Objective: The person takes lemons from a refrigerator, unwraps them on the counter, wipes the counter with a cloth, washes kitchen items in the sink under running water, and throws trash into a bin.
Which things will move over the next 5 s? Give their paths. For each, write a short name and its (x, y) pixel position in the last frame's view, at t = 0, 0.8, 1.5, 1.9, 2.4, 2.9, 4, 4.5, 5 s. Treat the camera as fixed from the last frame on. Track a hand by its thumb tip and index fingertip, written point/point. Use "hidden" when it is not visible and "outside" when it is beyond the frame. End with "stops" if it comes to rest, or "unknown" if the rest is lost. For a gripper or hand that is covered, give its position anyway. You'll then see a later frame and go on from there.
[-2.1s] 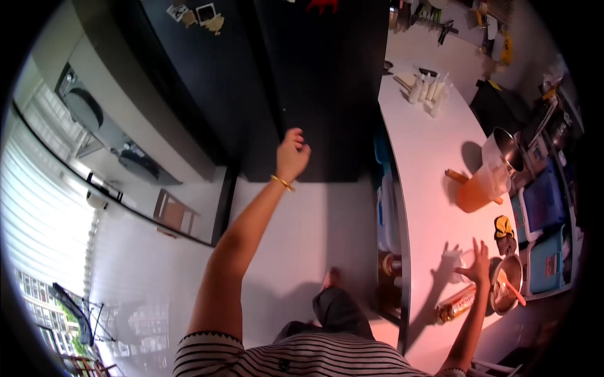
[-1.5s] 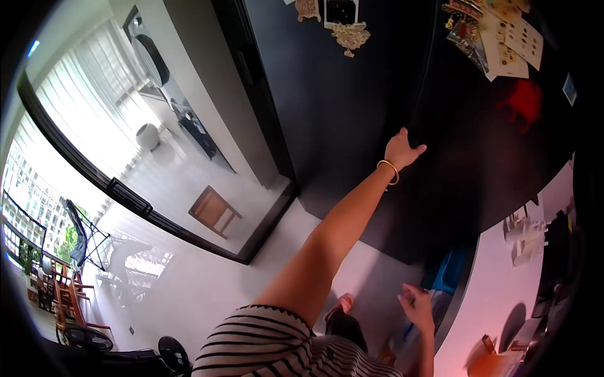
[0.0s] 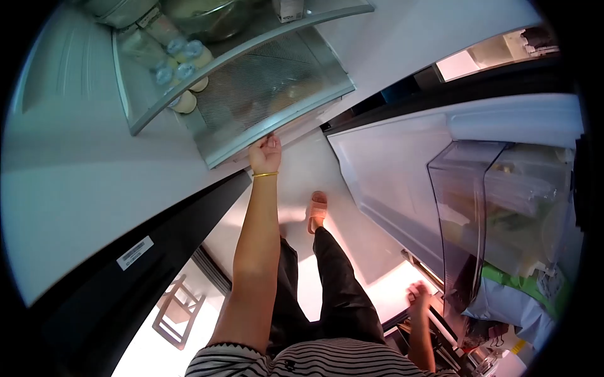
clear crisper drawer: (283, 127) (294, 167) (288, 167) (275, 168) (275, 168) (275, 168) (269, 192) (270, 202) (265, 193)
knotted white plastic bag: hidden (229, 175) (240, 174) (244, 156) (296, 119) (313, 147) stops
red plastic bag: hidden (273, 159) (273, 159) (273, 159) (273, 159) (273, 159) (290, 144) (275, 134) (262, 141)
clear bag of lemons: hidden hidden hidden hidden hidden hidden (254, 163) (254, 163) (246, 172)
left hand: (266, 134)/(264, 130) (293, 202)/(303, 192) (313, 216)/(313, 203) (263, 223)/(257, 211) (293, 142)/(287, 130) (304, 185)/(292, 169) (264, 226)/(266, 224) (263, 230)/(263, 228) (264, 224)/(263, 222)
right hand: (423, 283)/(418, 282) (251, 192)/(243, 184) (250, 174)/(246, 163) (271, 168)/(265, 151) (318, 112)/(325, 102) (266, 173)/(263, 168) (261, 135)/(259, 131) (231, 138)/(216, 123) (246, 166)/(242, 158)

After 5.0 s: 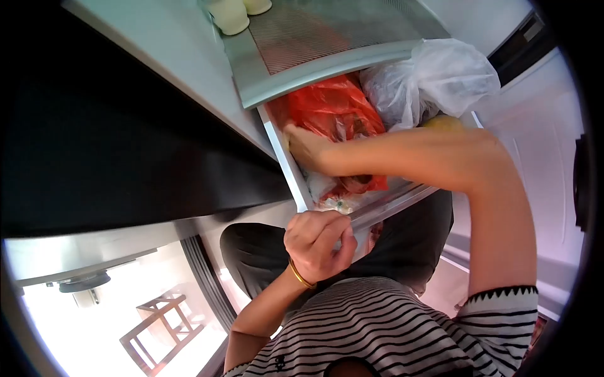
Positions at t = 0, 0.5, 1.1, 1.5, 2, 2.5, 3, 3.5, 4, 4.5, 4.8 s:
clear crisper drawer: (368, 156) (368, 156) (367, 172) (376, 162) (386, 151) (372, 92) (401, 109) (401, 109) hidden hidden hidden
clear bag of lemons: (307, 165) (310, 159) (348, 133) (483, 210) (475, 203) (448, 149) (438, 276) hidden hidden hidden hidden
left hand: (343, 228)/(347, 220) (343, 227)/(345, 222) (345, 228)/(347, 222) (328, 259)/(322, 251) (394, 201)/(404, 192) (358, 97)/(368, 102) (412, 160)/(410, 172) unknown
right hand: (309, 155)/(305, 144) (316, 168)/(317, 156) (339, 140)/(330, 135) (505, 194)/(488, 178) (491, 208)/(476, 188) (480, 154)/(457, 126) (479, 258)/(442, 252) unknown

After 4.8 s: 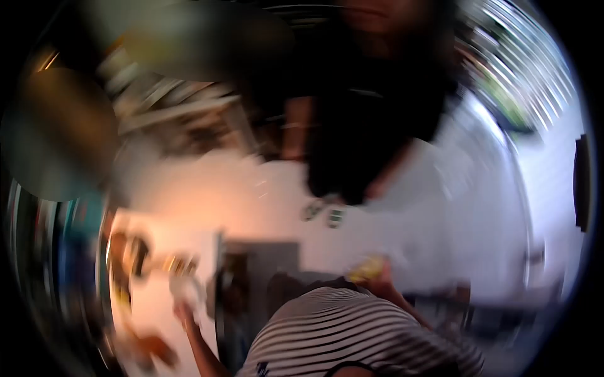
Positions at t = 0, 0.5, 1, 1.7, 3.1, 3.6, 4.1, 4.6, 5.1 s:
clear bag of lemons: (368, 270) (461, 250) (504, 275) hidden hidden hidden (512, 225) (528, 267) (545, 280)
small translucent measuring cup: (186, 290) (397, 234) (493, 197) (404, 310) (293, 300) (283, 294) (473, 217) (506, 191) (544, 227)
left hand: (183, 301)/(186, 303) (388, 229)/(389, 214) (489, 189)/(490, 178) (390, 315)/(369, 320) (272, 318)/(207, 322) (257, 313)/(195, 323) (454, 179)/(444, 173) (501, 186)/(498, 186) (541, 222)/(540, 223)
right hand: (379, 258)/(360, 257) (473, 248)/(458, 243) (512, 280)/(503, 273) (503, 189)/(497, 196) (483, 175)/(480, 184) (489, 178)/(486, 187) (516, 219)/(509, 222) (533, 268)/(527, 264) (546, 286)/(544, 279)

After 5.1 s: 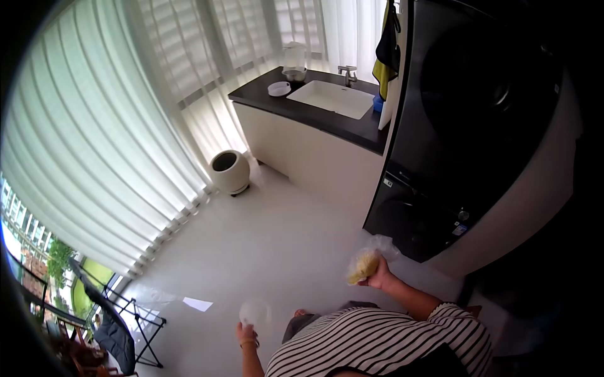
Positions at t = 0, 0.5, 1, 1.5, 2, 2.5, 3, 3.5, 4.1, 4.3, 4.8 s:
clear bag of lemons: (366, 264) (344, 135) (322, 105) (314, 102) (310, 103) (307, 91) (317, 94) (327, 97) (332, 100) (335, 101) (328, 101)
small translucent measuring cup: (255, 316) (267, 119) (257, 90) (255, 83) stops
large clear plastic pitcher: (294, 59) (294, 59) (294, 59) (294, 59) (291, 64) (286, 66) (286, 66) (286, 66) (264, 67) (265, 69) (274, 70)
white cloth strainer with metal handle: hidden (293, 50) (293, 50) (293, 50) (293, 50) (293, 50) (293, 50) (293, 50) (255, 62) stops
sheer white curtain: (104, 151) (104, 151) (104, 151) (104, 151) (104, 151) (104, 151) (164, 87) (184, 79) (208, 69) stops
left hand: (250, 325)/(248, 320) (260, 131)/(259, 127) (250, 99)/(250, 96) (278, 73)/(278, 74) (281, 75)/(284, 74) (236, 55)/(231, 50) (167, 74)/(158, 73) (182, 62)/(180, 62) (259, 77)/(256, 70) (260, 78)/(256, 73) (264, 77)/(263, 75)
right hand: (376, 250)/(357, 258) (351, 127)/(339, 127) (328, 98)/(321, 97) (314, 93)/(311, 92) (312, 94)/(309, 93) (304, 84)/(306, 88) (303, 80)/(300, 85) (329, 91)/(325, 92) (332, 92)/(329, 93) (334, 92)/(331, 94) (328, 92)/(325, 93)

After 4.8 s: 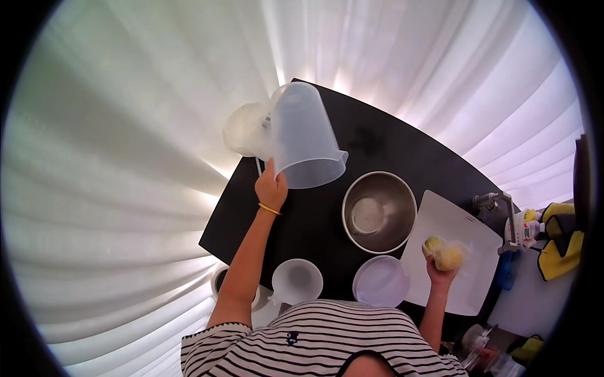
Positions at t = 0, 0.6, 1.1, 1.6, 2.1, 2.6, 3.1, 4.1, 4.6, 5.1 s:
clear bag of lemons: (445, 254) (444, 212) (442, 211) (437, 234) (434, 236) stops
large clear plastic pitcher: (305, 137) (309, 151) (315, 155) (322, 149) (311, 149) (324, 105) (341, 124) stops
white cloth strainer with metal handle: (249, 130) (253, 138) (275, 139) (262, 134) (253, 135) (256, 136) (315, 155) (431, 185) (397, 203) (399, 171)
empty steel bowl: (379, 212) (379, 212) (379, 212) (379, 212) (379, 212) (379, 212) (379, 212) (379, 221) (365, 218) (381, 201)
left hand: (280, 171)/(272, 157) (283, 186)/(283, 177) (288, 188)/(287, 176) (294, 183)/(293, 168) (275, 192)/(274, 175) (259, 175)/(255, 165) (242, 241)/(259, 200) (339, 256)/(364, 224) (336, 246)/(343, 221) (351, 210)/(356, 192)
right hand: (456, 252)/(446, 243) (460, 207)/(448, 197) (463, 213)/(453, 207) (441, 248)/(451, 241) (315, 198)/(301, 163) (366, 92)/(356, 77) (400, 139)/(409, 136) (430, 164)/(430, 153) (416, 189)/(415, 187) (423, 181)/(425, 180)

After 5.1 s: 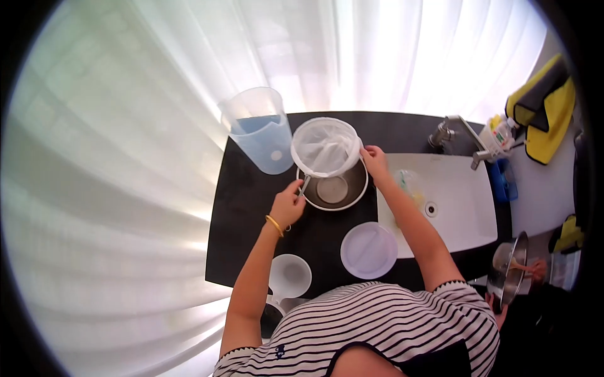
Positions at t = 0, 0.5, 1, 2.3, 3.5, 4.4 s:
white cloth strainer with metal handle: (326, 147) (298, 54) (259, 96) (253, 122) stops
sheer white curtain: (109, 179) (109, 179) (109, 179) (110, 371) (152, 215) (152, 215)
left hand: (304, 197)/(301, 182) (254, 99)/(254, 87) (231, 158)/(230, 145) outside (265, 294)/(258, 274) (447, 242)/(447, 237)
right hand: (362, 148)/(366, 147) (363, 169)/(366, 167) (363, 174)/(367, 172) (381, 195)/(384, 187) (401, 292)/(403, 286) (472, 234)/(474, 229)

